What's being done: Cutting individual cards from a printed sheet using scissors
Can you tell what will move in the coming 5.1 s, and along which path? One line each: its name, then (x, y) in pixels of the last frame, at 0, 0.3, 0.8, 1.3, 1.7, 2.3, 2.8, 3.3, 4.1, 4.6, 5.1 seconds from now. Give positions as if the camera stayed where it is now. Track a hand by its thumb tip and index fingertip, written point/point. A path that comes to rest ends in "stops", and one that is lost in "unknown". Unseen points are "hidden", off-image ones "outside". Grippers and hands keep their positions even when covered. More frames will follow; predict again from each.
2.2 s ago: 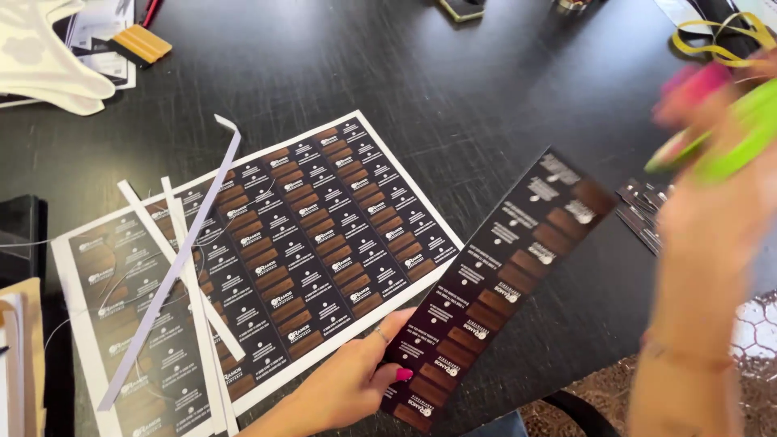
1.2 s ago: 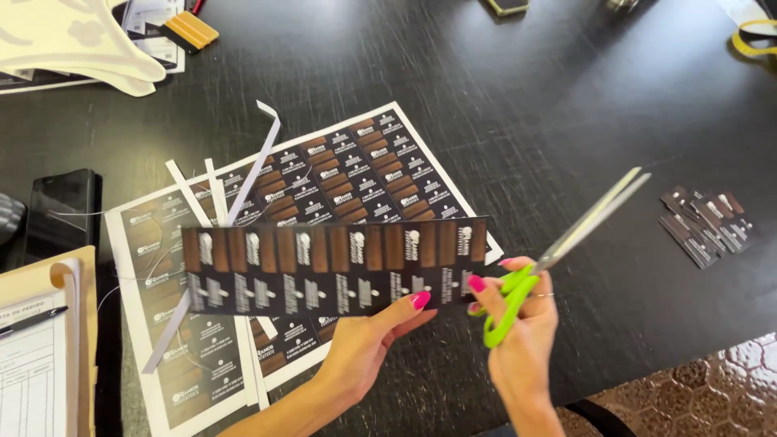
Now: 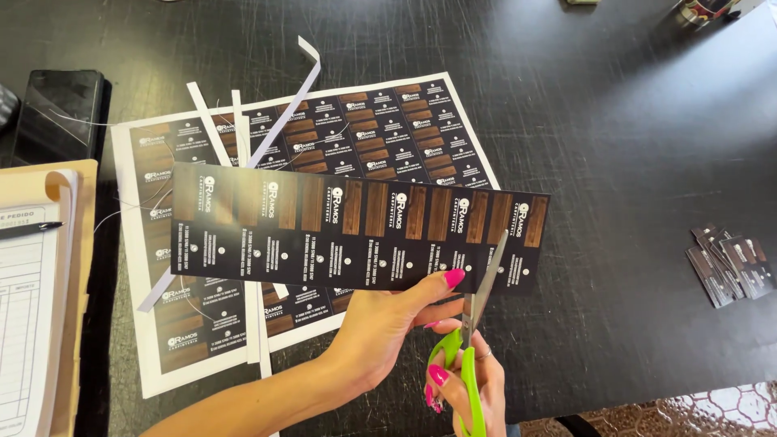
green-handled scissors: (469, 328) (471, 329) (468, 329) (467, 328) (467, 329) (485, 337) (486, 338) (483, 338) (616, 283) (476, 326) (470, 324)
strip of printed business cards: (358, 231) (362, 232) (360, 234) (356, 234) (358, 235) (380, 252) (379, 256) (385, 256) (407, 235) (389, 233) (383, 233)
left hand: (454, 277)/(463, 280) (460, 280)/(466, 284) (456, 283)/(460, 278) (453, 284)/(458, 279) (458, 285)/(463, 286) (474, 313)/(471, 323) (474, 316)/(470, 309) (476, 315)/(469, 318) (465, 285)/(461, 295) (448, 272)/(452, 294) (444, 270)/(445, 282)
right hand: (434, 366)/(438, 330) (438, 365)/(439, 330) (431, 359)/(435, 337) (429, 355)/(432, 341) (428, 355)/(431, 346) (443, 356)/(445, 344) (448, 362)/(451, 335) (450, 363)/(445, 350) (549, 286)/(581, 269) (442, 365)/(445, 322) (434, 360)/(442, 323)

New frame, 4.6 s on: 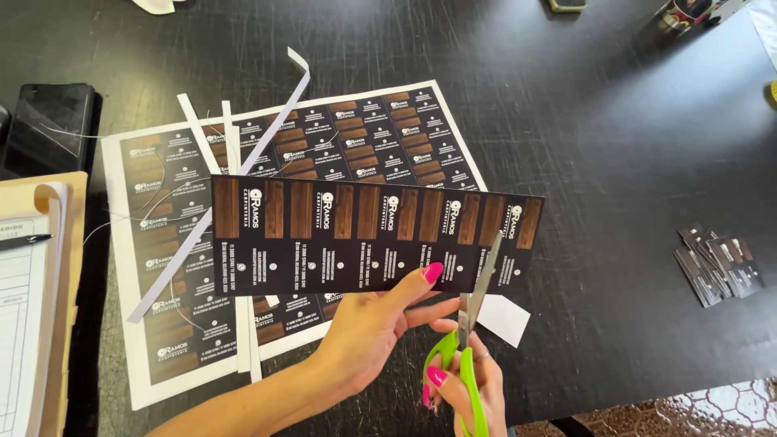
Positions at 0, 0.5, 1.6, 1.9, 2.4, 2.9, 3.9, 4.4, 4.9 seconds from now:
green-handled scissors: (466, 328) (460, 326) (461, 326) (461, 326) (460, 325) (463, 327) (473, 322) (471, 320) (497, 319)
strip of printed business cards: (376, 238) (370, 238) (369, 236) (369, 238) (370, 239) (375, 242) (390, 253) (388, 252) (370, 250)
left hand: (434, 274)/(439, 297) (430, 273)/(432, 285) (431, 276)/(416, 285) (432, 277)/(415, 284) (434, 275)/(416, 285) (438, 280)/(413, 300) (446, 295)/(447, 306) (444, 293)/(440, 303) (449, 292)/(462, 298)
right hand: (432, 368)/(435, 325) (424, 362)/(432, 326) (423, 353)/(425, 333) (422, 353)/(424, 336) (421, 352)/(423, 340) (423, 353)/(428, 334) (437, 349)/(436, 326) (435, 343)/(435, 331) (457, 339)/(467, 313)

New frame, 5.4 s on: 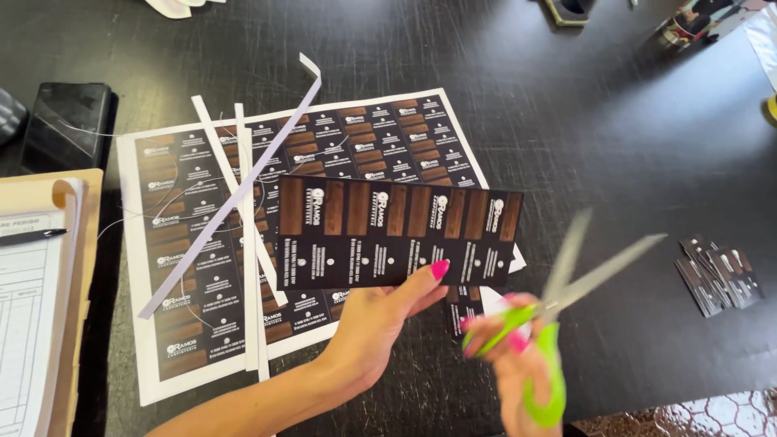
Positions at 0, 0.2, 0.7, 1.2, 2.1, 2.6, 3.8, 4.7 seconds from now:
green-handled scissors: (545, 312) (469, 348) (458, 328) (457, 329) (457, 330) (456, 330) (473, 330) (470, 333)
strip of printed business cards: (398, 234) (396, 231) (408, 240) (405, 242) (406, 243) (405, 243) (421, 264) (422, 266)
left hand: (437, 272)/(446, 267) (444, 269)/(435, 293) (448, 276)/(449, 283) (448, 278)/(406, 309) (448, 280)/(437, 303) (446, 282)/(411, 304) (465, 306)/(436, 323) (462, 306)/(453, 309)
right hand: (518, 332)/(508, 305) (450, 365)/(430, 352) (425, 367)/(424, 334) (423, 361)/(423, 332) (421, 356)/(423, 338) (426, 360)/(421, 342) (437, 365)/(438, 360) (436, 360)/(436, 358)

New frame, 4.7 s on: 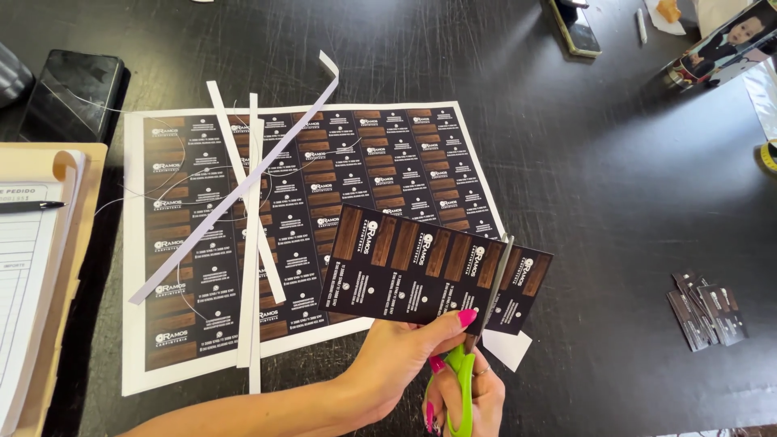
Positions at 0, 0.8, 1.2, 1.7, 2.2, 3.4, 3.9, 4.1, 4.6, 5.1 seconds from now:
green-handled scissors: (470, 344) (586, 318) (500, 343) (449, 340) (446, 337) (446, 346) (525, 350) (542, 352) (589, 359) (657, 360)
strip of printed business cards: (432, 272) (450, 290) (451, 239) (450, 239) (442, 232) (442, 237) (426, 211) (426, 210) (428, 210) (438, 216)
left hand: (470, 316)/(459, 318) (501, 349)/(494, 324) (451, 273)/(413, 288) (447, 269)/(445, 282) (435, 263)/(443, 273) (447, 265)/(451, 276) (429, 243)/(412, 276) (429, 240)/(419, 275) (433, 241)/(420, 272) (438, 242)/(399, 289)
right hand: (433, 368)/(433, 366) (517, 324)/(553, 303) (493, 353)/(465, 344) (412, 367)/(420, 334) (409, 369)/(410, 334) (410, 375)/(413, 352) (514, 372)/(495, 353) unknown

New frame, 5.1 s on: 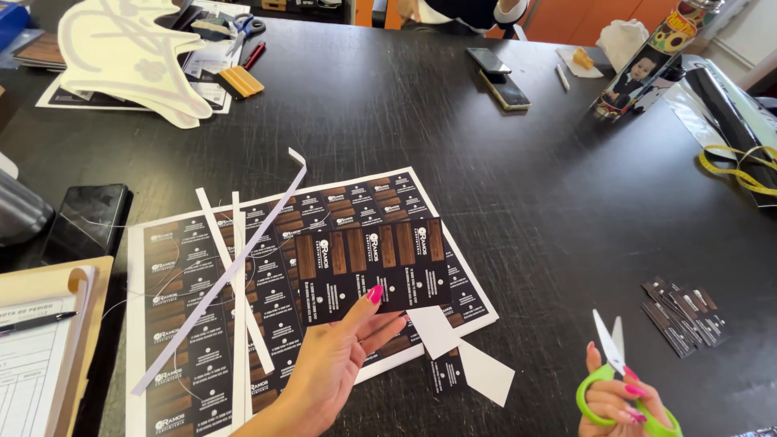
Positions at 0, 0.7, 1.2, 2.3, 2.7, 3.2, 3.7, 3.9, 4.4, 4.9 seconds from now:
green-handled scissors: (620, 369) (639, 365) (679, 371) (427, 375) (426, 374) (424, 374) (422, 372) (421, 370) (422, 374) (436, 366)
strip of printed business cards: (373, 269) (378, 273) (366, 258) (392, 289) (389, 289) (391, 290) (392, 289) (391, 288) (390, 292) (406, 306)
left hand: (377, 291)/(348, 337) (380, 298)/(394, 317) (377, 277)/(390, 287) (392, 320)/(378, 342) (388, 319)/(388, 326) (390, 320)/(381, 331) (392, 320)/(390, 331) (391, 320)/(391, 323) (393, 319)/(393, 328) (406, 333)/(404, 346)
right hand: (628, 379)/(592, 349) (638, 370)/(600, 345) (641, 374)/(612, 344) (397, 406)/(407, 379) (396, 407)/(407, 382) (396, 403)/(400, 375) (397, 399)/(395, 378) (395, 397)/(394, 378) (395, 399)/(391, 385) (410, 402)/(403, 389)

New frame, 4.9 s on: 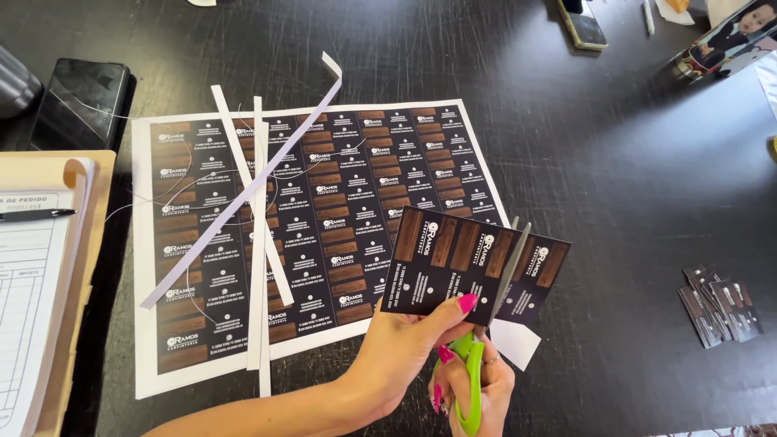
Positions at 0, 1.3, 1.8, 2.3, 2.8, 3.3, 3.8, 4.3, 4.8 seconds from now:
green-handled scissors: (480, 331) (609, 280) (464, 349) (464, 342) (465, 341) (462, 339) (459, 338) (459, 338) (477, 330)
strip of printed business cards: (474, 268) (497, 263) (491, 245) (496, 249) (498, 249) (498, 250) (494, 247) (495, 251) (505, 271)
left hand: (471, 300)/(466, 313) (480, 299)/(467, 289) (458, 281)/(417, 295) (460, 281)/(425, 298) (461, 285)/(424, 299) (458, 285)/(420, 299) (457, 284)/(418, 298) (461, 283)/(419, 300) (470, 303)/(430, 317)
right hand: (446, 363)/(440, 349) (537, 287)/(569, 266) (423, 378)/(429, 344) (426, 372)/(428, 340) (428, 372)/(429, 339) (424, 363)/(425, 343) (425, 360)/(426, 345) (425, 368)/(423, 343) (438, 359)/(447, 352)

